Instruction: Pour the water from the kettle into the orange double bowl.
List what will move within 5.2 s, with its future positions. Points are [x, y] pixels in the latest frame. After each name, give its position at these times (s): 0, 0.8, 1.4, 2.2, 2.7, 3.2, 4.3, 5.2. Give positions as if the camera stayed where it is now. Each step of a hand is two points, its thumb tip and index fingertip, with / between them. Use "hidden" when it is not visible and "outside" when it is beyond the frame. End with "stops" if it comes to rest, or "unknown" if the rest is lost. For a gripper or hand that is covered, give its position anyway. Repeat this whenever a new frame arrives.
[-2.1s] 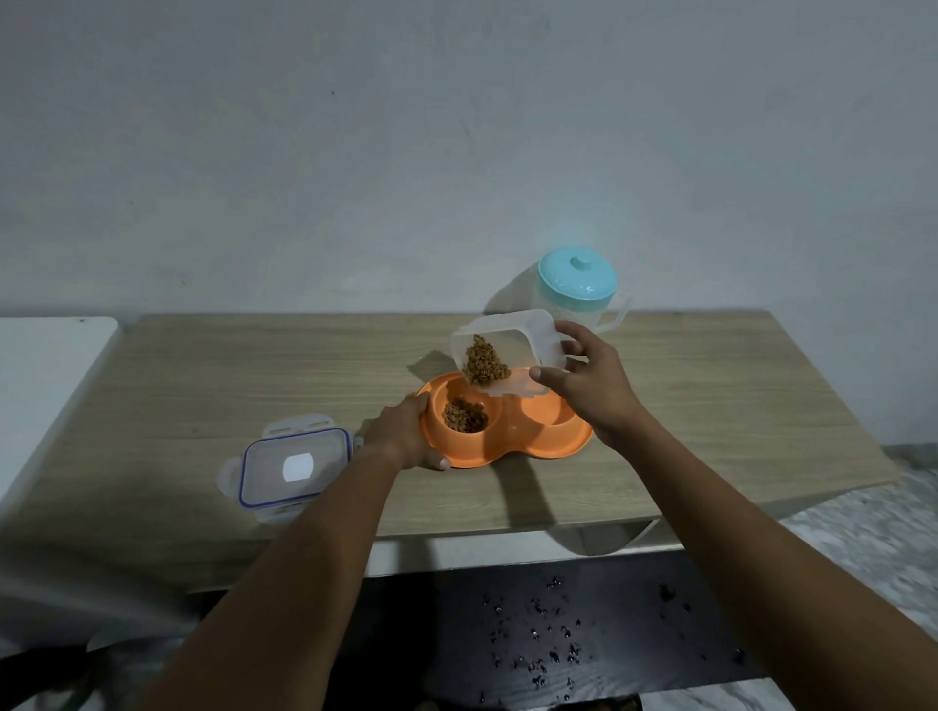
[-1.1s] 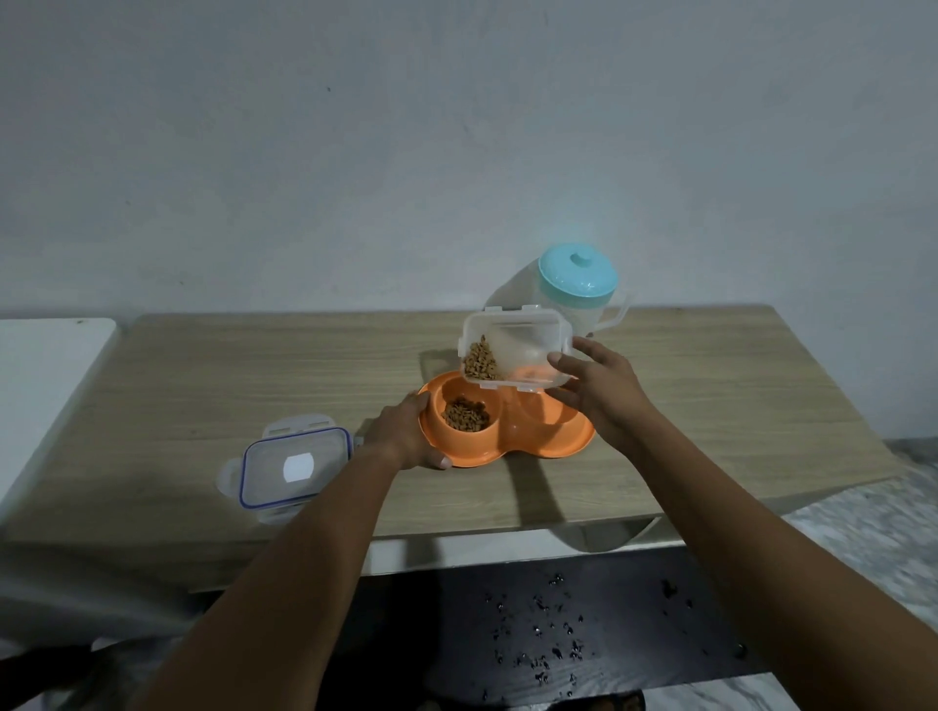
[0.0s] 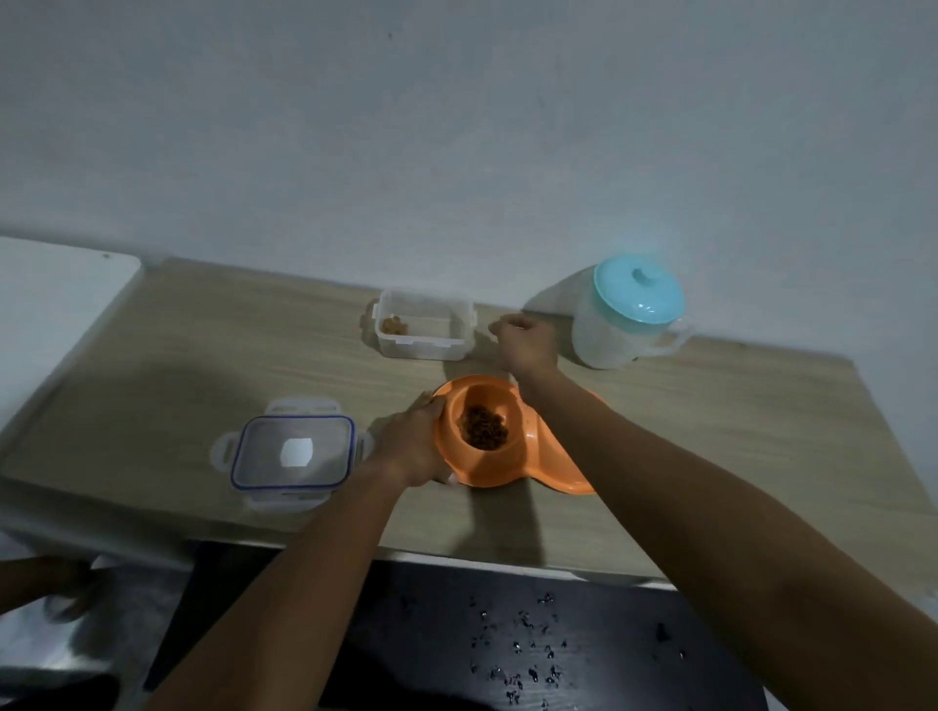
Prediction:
plastic pitcher with blue lid: [629, 312] [627, 307] [654, 332] [673, 406] [668, 399] [663, 394] [654, 388] [646, 338]
left hand: [458, 483]/[455, 401] [523, 469]/[489, 371] [525, 475]/[493, 388] [516, 477]/[487, 374] stops
right hand: [493, 327]/[492, 324] [680, 289]/[667, 323] [706, 299]/[706, 338] [640, 372]/[698, 382] [630, 370]/[701, 379] [625, 367]/[693, 375] [622, 382]/[671, 360] [693, 302]/[687, 329]

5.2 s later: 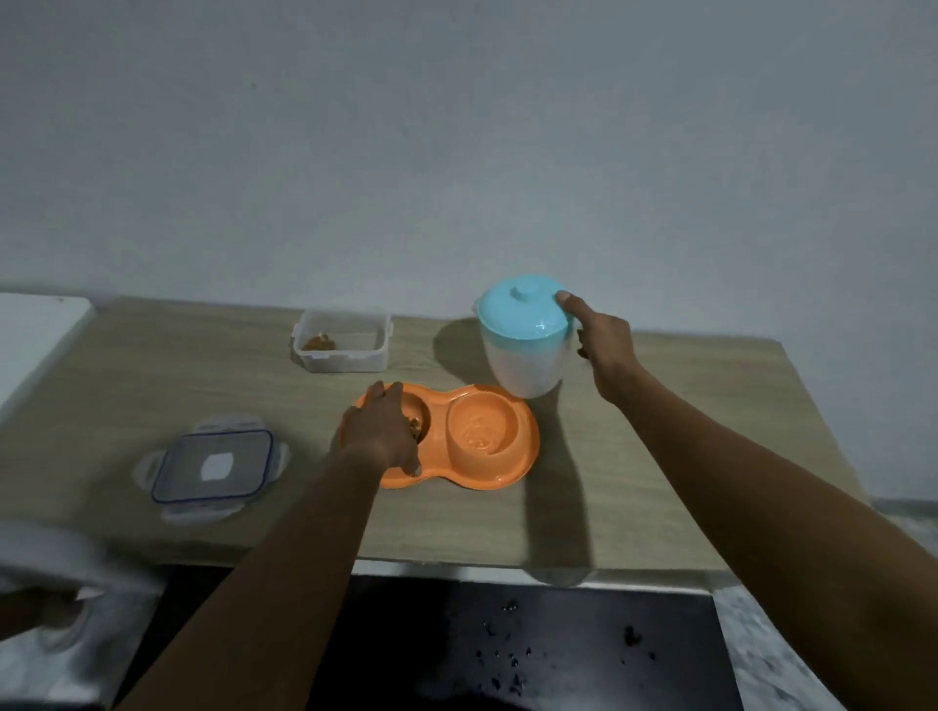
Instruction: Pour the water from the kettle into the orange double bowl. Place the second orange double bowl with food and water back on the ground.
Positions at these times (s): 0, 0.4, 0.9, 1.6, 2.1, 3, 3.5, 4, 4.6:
plastic pitcher with blue lid: [525, 334] [504, 309] stops
orange double pet bowl: [441, 435] [441, 435] [441, 435] [445, 436] [442, 435] [483, 438] [779, 523] outside outside
left hand: [421, 477]/[394, 380] [417, 476]/[393, 382] [418, 478]/[393, 385] [366, 419]/[353, 420] [362, 419]/[352, 416] [397, 425]/[379, 413] [682, 503]/[634, 476] outside outside
right hand: [557, 296]/[563, 322] [539, 275]/[535, 291] [545, 277]/[547, 308] [522, 423]/[539, 427] [519, 434]/[531, 444] [573, 444]/[587, 451] outside/[930, 555] outside outside

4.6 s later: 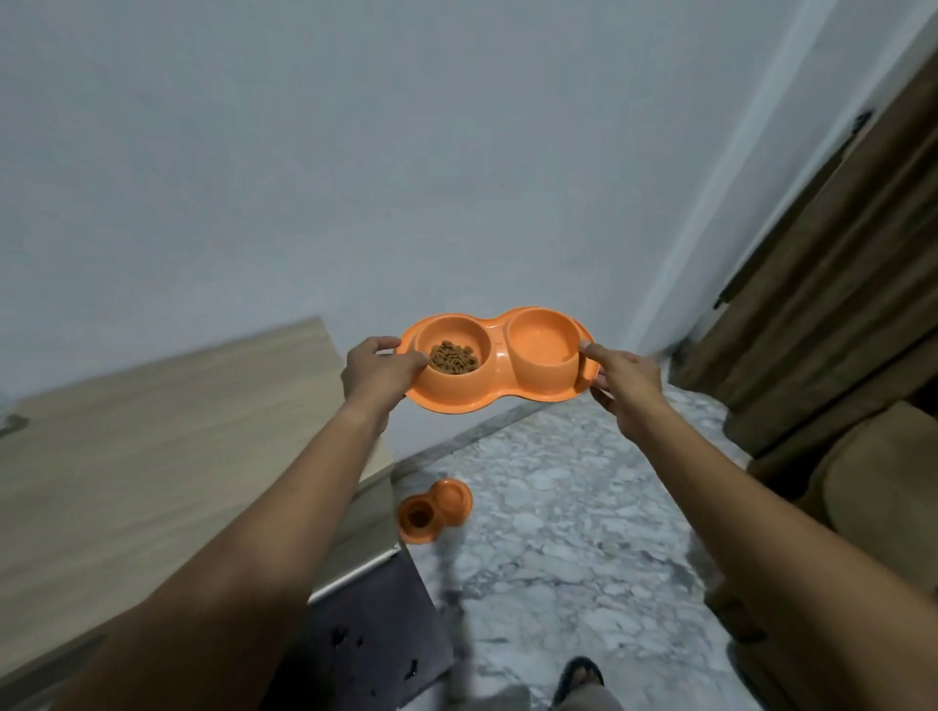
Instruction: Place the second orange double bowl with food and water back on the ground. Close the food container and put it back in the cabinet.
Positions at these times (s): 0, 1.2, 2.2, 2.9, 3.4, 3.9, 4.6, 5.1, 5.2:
orange double pet bowl: [498, 358] [515, 465] [507, 477] [518, 486] stops
left hand: [426, 352]/[403, 341] [496, 477]/[477, 477] [491, 492]/[477, 488] [521, 411]/[509, 390] [354, 323]/[310, 280] outside outside outside outside
right hand: [579, 345]/[589, 362] [545, 455]/[548, 457] [533, 469]/[537, 468] [530, 406]/[527, 392] [404, 314]/[393, 291] outside outside outside outside

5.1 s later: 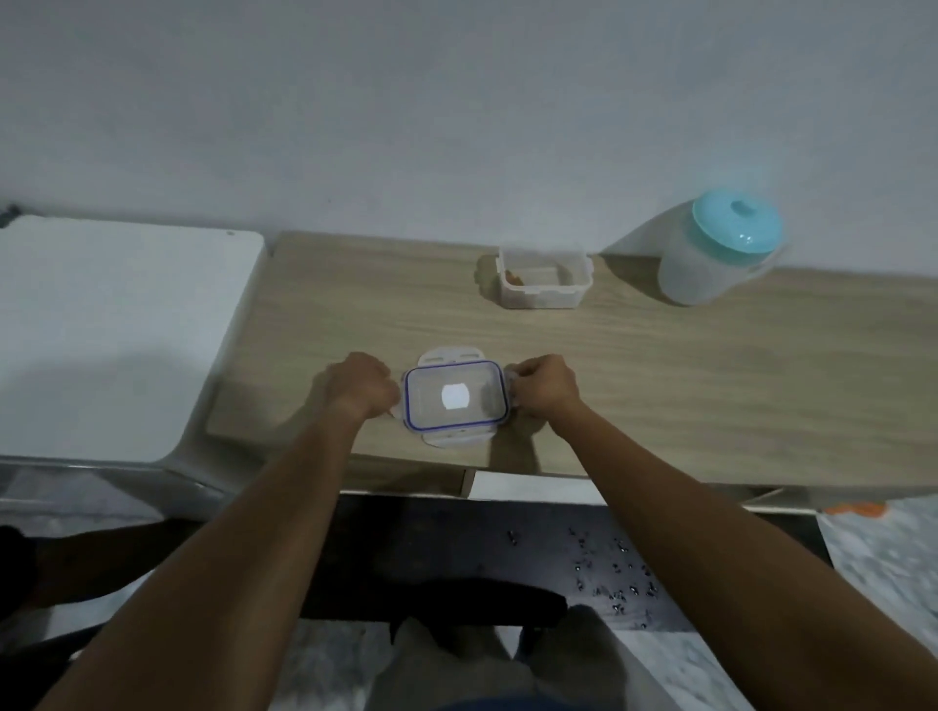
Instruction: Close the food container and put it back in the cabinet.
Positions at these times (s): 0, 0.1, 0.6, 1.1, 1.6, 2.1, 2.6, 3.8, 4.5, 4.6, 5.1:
clear plastic food container: [544, 279] [544, 279] [544, 279] [544, 279] [544, 279] [544, 279] [541, 282] [541, 276] [544, 284] [547, 292] [605, 332]
clear lid with blue seal: [454, 396] [454, 389] [512, 302] [546, 257] [554, 281] [546, 257] [546, 262] [545, 260] [549, 268] [553, 277] [619, 323]
left hand: [392, 396]/[385, 378] [394, 388]/[395, 388] [443, 309]/[444, 309] [476, 252]/[476, 269] [504, 298]/[498, 291] [511, 259]/[497, 256] [511, 263]/[500, 266] [528, 311]/[515, 230] [547, 304]/[521, 268] [549, 315]/[525, 276] [618, 385]/[572, 313]
right hand: [507, 382]/[504, 387] [513, 380]/[506, 380] [573, 289]/[577, 290] [619, 243]/[615, 238] [612, 282]/[617, 262] [592, 258]/[599, 243] [591, 262]/[591, 259] [566, 306]/[560, 224] [557, 306]/[572, 263] [560, 318]/[578, 277] [622, 383]/[646, 321]

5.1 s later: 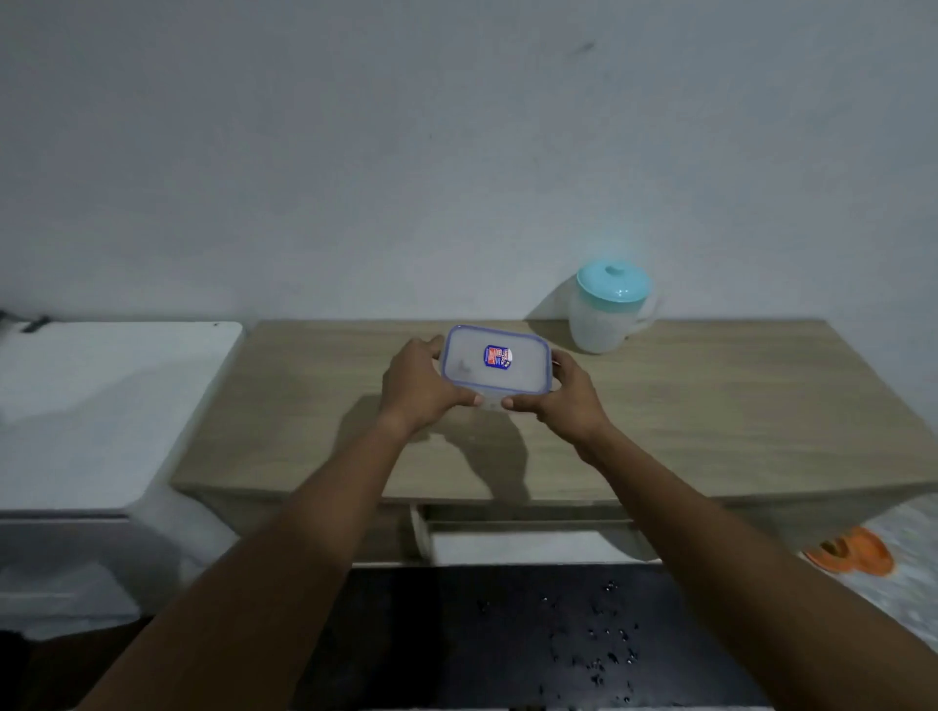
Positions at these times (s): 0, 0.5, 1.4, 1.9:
clear plastic food container: [495, 371] [459, 555] [479, 540] [473, 515]
clear lid with blue seal: [497, 359] [465, 520] [479, 529] [473, 502]
left hand: [491, 405]/[459, 354] [436, 599]/[404, 506] [463, 571]/[439, 533] [463, 528]/[454, 535]
right hand: [498, 405]/[528, 360] [483, 593]/[519, 505] [491, 565]/[514, 526] [484, 525]/[499, 491]

